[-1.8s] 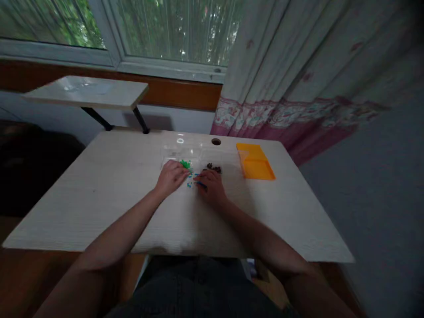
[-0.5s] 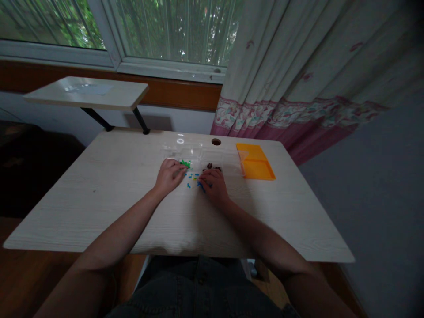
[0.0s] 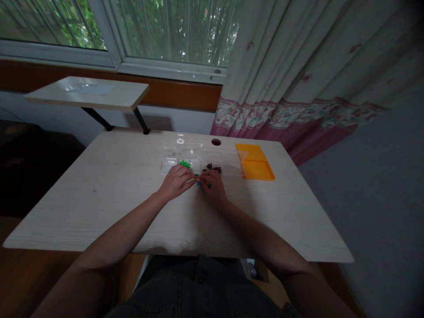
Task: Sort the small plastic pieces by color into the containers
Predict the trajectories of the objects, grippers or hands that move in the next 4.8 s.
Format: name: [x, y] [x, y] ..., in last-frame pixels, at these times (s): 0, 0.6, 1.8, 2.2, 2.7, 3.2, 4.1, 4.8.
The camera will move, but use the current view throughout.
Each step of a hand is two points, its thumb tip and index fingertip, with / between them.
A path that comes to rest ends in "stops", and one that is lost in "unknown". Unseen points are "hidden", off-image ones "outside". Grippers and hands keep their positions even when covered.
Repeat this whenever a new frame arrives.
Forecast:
small green plastic piece: [194, 178] [189, 170] hidden hidden hidden hidden hidden hidden
left hand: [195, 182]/[196, 178] [188, 172]/[188, 172] [184, 169]/[184, 170] [184, 169]/[184, 169] [181, 166]/[183, 166] [192, 179]/[196, 175] [187, 172]/[188, 173] [188, 172]/[188, 172]
right hand: [198, 179]/[196, 179] [202, 179]/[198, 176] [199, 182]/[197, 180] [198, 182]/[197, 181] [198, 181]/[197, 181] [199, 179]/[197, 178] [192, 189]/[190, 189] [189, 189]/[189, 186]

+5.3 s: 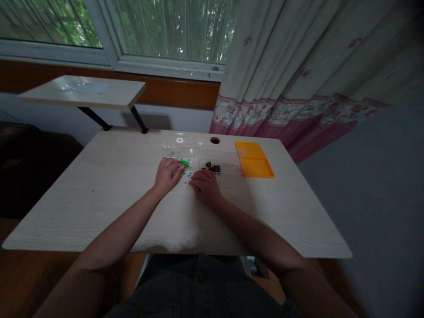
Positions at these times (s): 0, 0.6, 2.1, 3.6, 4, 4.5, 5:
left hand: [184, 168]/[184, 168] [180, 164]/[179, 165] [189, 173]/[190, 172] [183, 177]/[185, 175] [179, 179]/[184, 177] [185, 176]/[189, 173] [191, 179]/[198, 174]
right hand: [191, 184]/[190, 184] [195, 181]/[194, 181] [199, 176]/[194, 175] [221, 178]/[213, 178] [217, 181]/[212, 181] [214, 179]/[208, 178] [209, 180]/[205, 176]

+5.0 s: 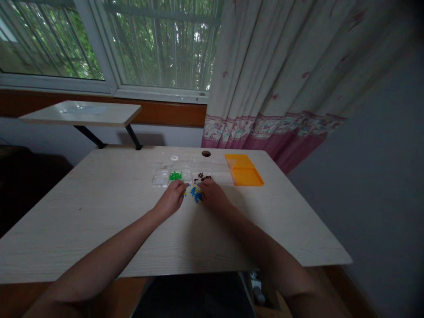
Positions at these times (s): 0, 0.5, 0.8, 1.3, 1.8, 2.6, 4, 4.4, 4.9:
bunch of small white plastic pieces: hidden hidden hidden hidden hidden [206, 183] [218, 175] [218, 175] hidden
right hand: [203, 192]/[198, 188] [201, 193]/[195, 189] [206, 192]/[197, 188] [203, 193]/[201, 193] [205, 192]/[202, 193] [206, 183]/[207, 185] [219, 174]/[222, 177] [219, 173]/[219, 177] [193, 191]/[191, 187]

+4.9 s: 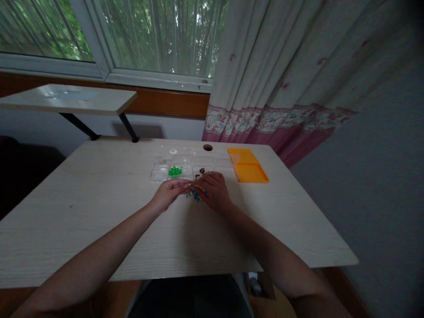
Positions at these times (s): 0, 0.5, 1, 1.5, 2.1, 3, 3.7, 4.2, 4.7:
right hand: [194, 188]/[193, 184] [193, 188]/[193, 186] [198, 185]/[197, 185] [216, 171]/[215, 174] [223, 166]/[221, 170] [224, 167]/[222, 169] [224, 170]/[224, 173] stops

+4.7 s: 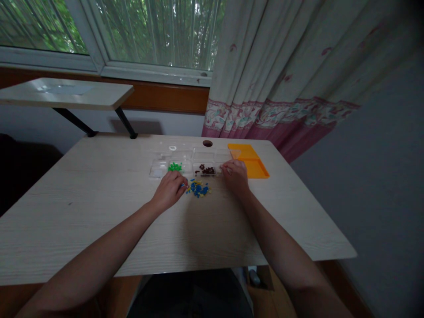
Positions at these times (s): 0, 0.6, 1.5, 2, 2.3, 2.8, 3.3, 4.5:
right hand: [223, 166]/[222, 168] [214, 169]/[214, 171] [194, 187]/[191, 187] [222, 165]/[220, 166] [220, 166]/[219, 168] [226, 165]/[225, 166] [224, 166]/[224, 169] [196, 187]/[191, 185]

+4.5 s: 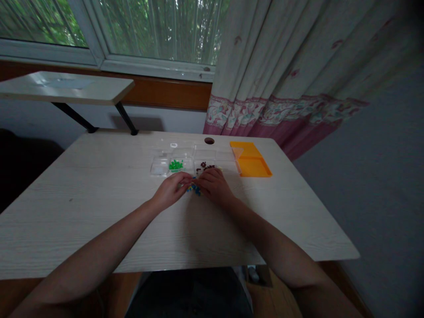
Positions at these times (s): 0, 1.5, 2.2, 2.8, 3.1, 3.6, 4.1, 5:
left hand: [190, 183]/[192, 180] [192, 191]/[192, 188] [193, 191]/[193, 190] [190, 183]/[189, 183] [189, 182]/[188, 184] [190, 182]/[189, 184] [187, 180]/[190, 182] [180, 181]/[184, 180]
right hand: [197, 185]/[192, 183] [227, 164]/[226, 165] [227, 163]/[226, 164] [224, 163]/[222, 164] [199, 183]/[196, 179] [194, 186]/[191, 183] [198, 182]/[195, 181] [226, 162]/[224, 164]

